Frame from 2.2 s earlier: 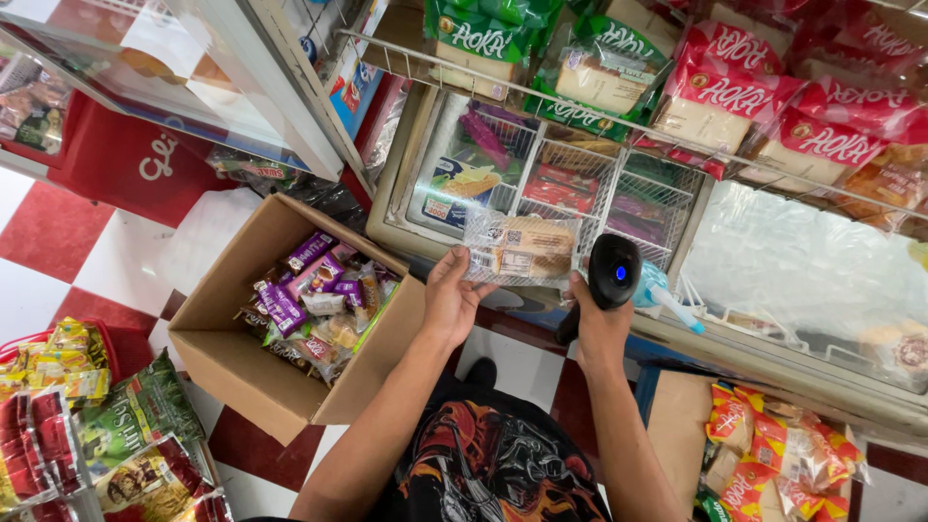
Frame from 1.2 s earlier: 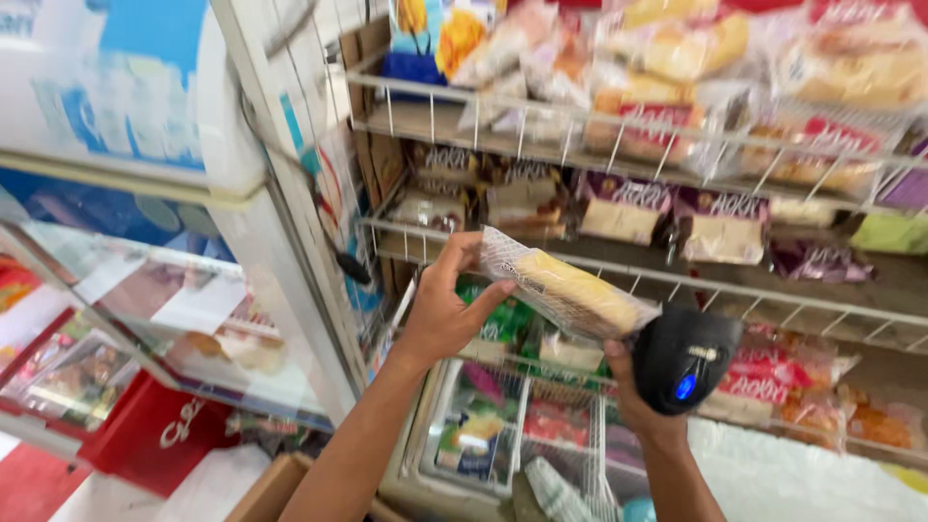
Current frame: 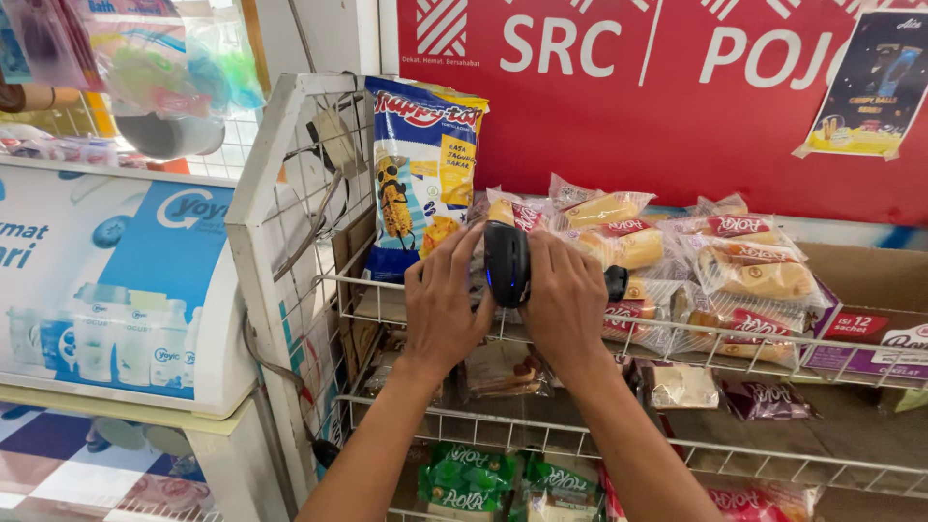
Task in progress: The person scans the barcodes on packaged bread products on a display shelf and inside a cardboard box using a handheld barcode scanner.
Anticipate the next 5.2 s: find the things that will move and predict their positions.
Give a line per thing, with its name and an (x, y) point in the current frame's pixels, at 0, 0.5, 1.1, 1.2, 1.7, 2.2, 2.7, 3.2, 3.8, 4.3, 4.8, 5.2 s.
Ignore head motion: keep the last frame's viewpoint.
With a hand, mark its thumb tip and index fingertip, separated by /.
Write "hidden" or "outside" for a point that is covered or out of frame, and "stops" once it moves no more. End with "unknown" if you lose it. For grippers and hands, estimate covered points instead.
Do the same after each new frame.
black handheld barcode scanner: (508, 264) (565, 280) (490, 477) outside outside outside outside outside outside outside outside outside
left hand: (494, 284)/(473, 228) (497, 278)/(500, 234) (411, 496)/(412, 489) outside outside outside outside outside outside outside outside outside
right hand: (525, 274)/(532, 236) (562, 289)/(583, 253) (444, 488)/(461, 461) outside outside outside outside outside outside outside outside outside

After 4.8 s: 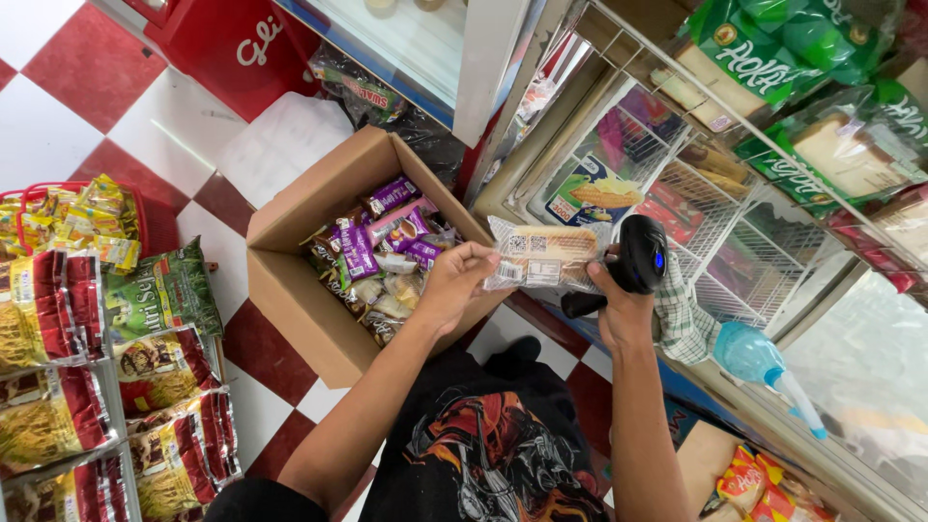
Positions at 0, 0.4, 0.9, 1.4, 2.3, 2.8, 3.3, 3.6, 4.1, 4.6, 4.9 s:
black handheld barcode scanner: (638, 255) (590, 288) (548, 312) (667, 305) outside hidden hidden hidden hidden hidden outside
red-label Aoka bread packet: (542, 257) (534, 229) (549, 222) (621, 233) outside hidden hidden hidden hidden hidden hidden
left hand: (495, 257)/(500, 257) (495, 243)/(497, 248) (510, 244)/(510, 246) (565, 272)/(563, 270) outside unknown
right hand: (591, 270)/(611, 250) (559, 297)/(565, 293) (519, 337)/(528, 328) (618, 307)/(632, 280) outside unknown

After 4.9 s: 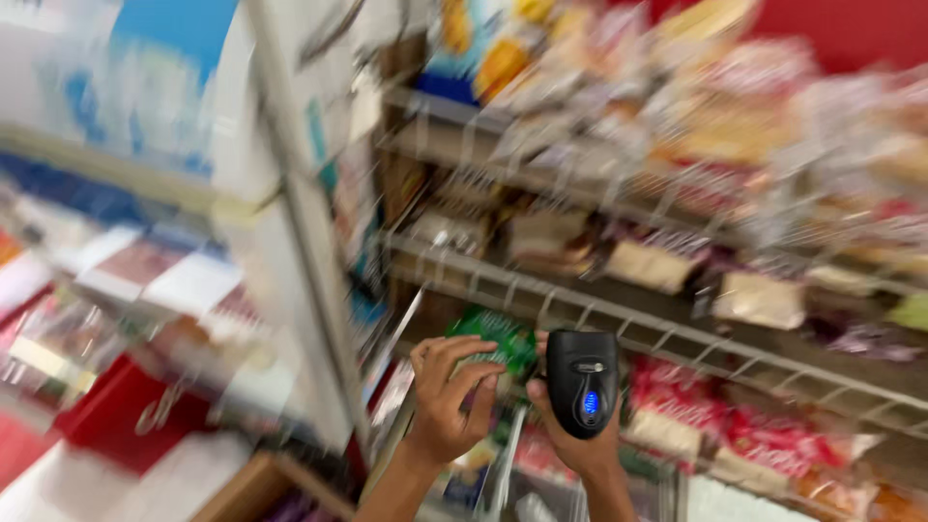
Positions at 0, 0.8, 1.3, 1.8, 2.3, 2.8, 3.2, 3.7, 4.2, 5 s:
black handheld barcode scanner: (581, 381) outside outside outside outside (379, 505) outside outside outside outside
orange-label Aoka bread packet: hidden hidden hidden hidden outside outside outside (404, 521) (445, 521) (461, 517)
left hand: (493, 373)/(497, 367) outside outside outside outside outside outside/(335, 511) outside/(392, 513) outside/(421, 521) (424, 521)/outside
right hand: (533, 379)/(552, 350) outside outside outside outside outside/(362, 509) outside outside outside outside

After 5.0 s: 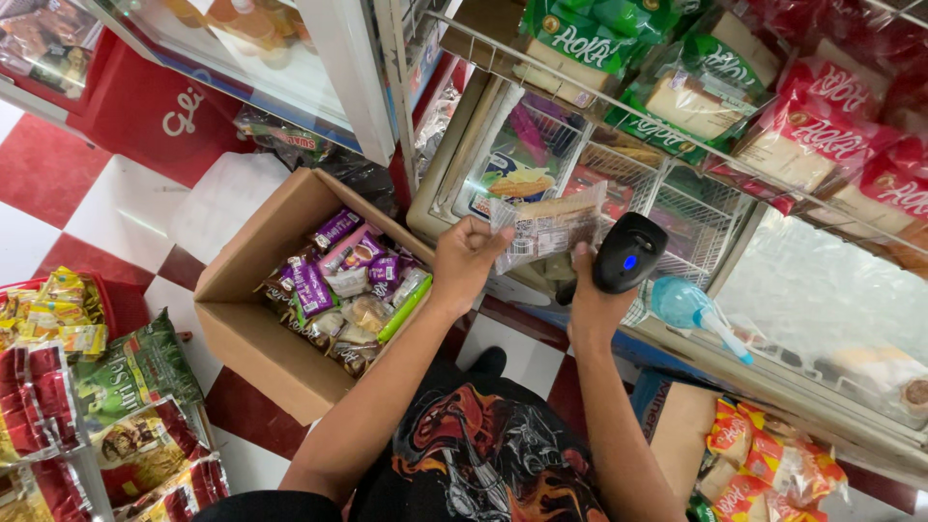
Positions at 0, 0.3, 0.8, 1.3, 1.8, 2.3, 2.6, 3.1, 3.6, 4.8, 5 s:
black handheld barcode scanner: (628, 254) (598, 254) (586, 268) (549, 291) (693, 249) (894, 215) outside outside hidden hidden outside
orange-label Aoka bread packet: (548, 228) (556, 218) (552, 208) (560, 203) (650, 214) (926, 140) outside hidden hidden hidden hidden
left hand: (509, 230)/(498, 241) (521, 233)/(509, 248) (515, 218)/(501, 233) (525, 217)/(509, 229) (584, 258)/(567, 255) (802, 204)/(796, 58) outside unknown
right hand: (582, 250)/(604, 249) (551, 251)/(602, 238) (552, 267)/(610, 252) (518, 309)/(535, 314) (650, 250)/(672, 227) (788, 198)/(870, 153) outside outside unknown

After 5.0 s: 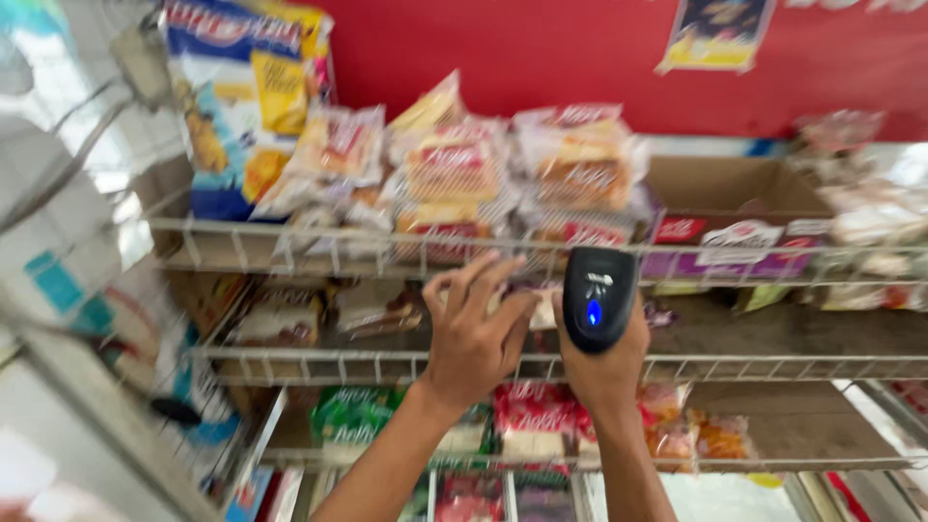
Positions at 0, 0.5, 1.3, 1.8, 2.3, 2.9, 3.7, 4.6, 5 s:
black handheld barcode scanner: (597, 297) outside outside outside outside outside outside outside outside
left hand: (528, 313)/(533, 295) outside outside outside outside outside outside outside outside
right hand: (559, 303)/(583, 288) outside outside outside outside outside outside outside outside

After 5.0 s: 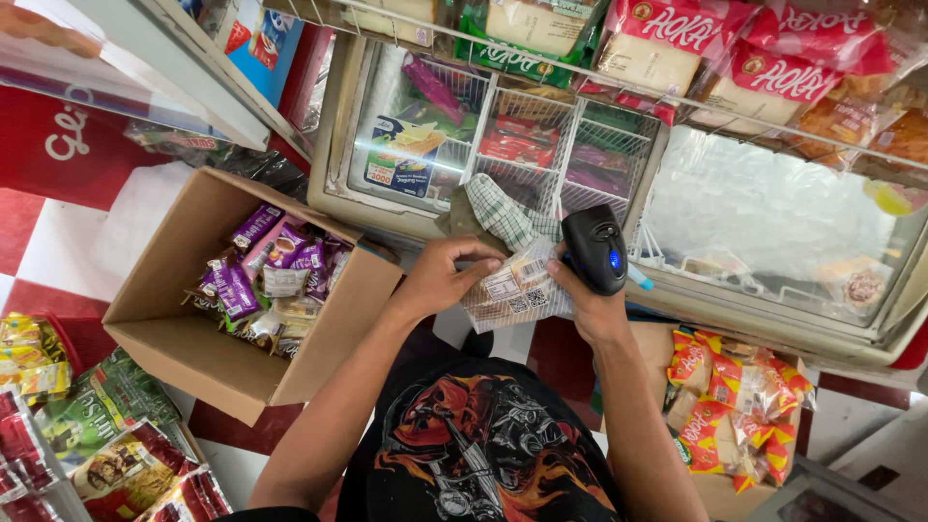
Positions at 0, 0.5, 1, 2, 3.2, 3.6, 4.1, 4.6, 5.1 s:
black handheld barcode scanner: (594, 249) (569, 259) (570, 259) (560, 280) (537, 312) (601, 282) (598, 250) (745, 145) outside
red-label Aoka bread packet: (516, 290) (505, 282) (492, 304) (488, 291) (501, 277) (507, 263) (510, 263) (577, 126) hidden
left hand: (498, 266)/(502, 259) (477, 253)/(476, 251) (502, 314)/(503, 251) (479, 258)/(483, 260) (500, 251)/(498, 252) (486, 237)/(497, 247) (430, 200)/(453, 229) (495, 121)/(463, 43) unknown
right hand: (549, 270)/(566, 245) (531, 275)/(544, 260) (530, 278)/(543, 261) (533, 289)/(554, 277) (549, 335)/(548, 304) (566, 300)/(575, 284) (574, 268)/(571, 235) (659, 168)/(717, 106) outside

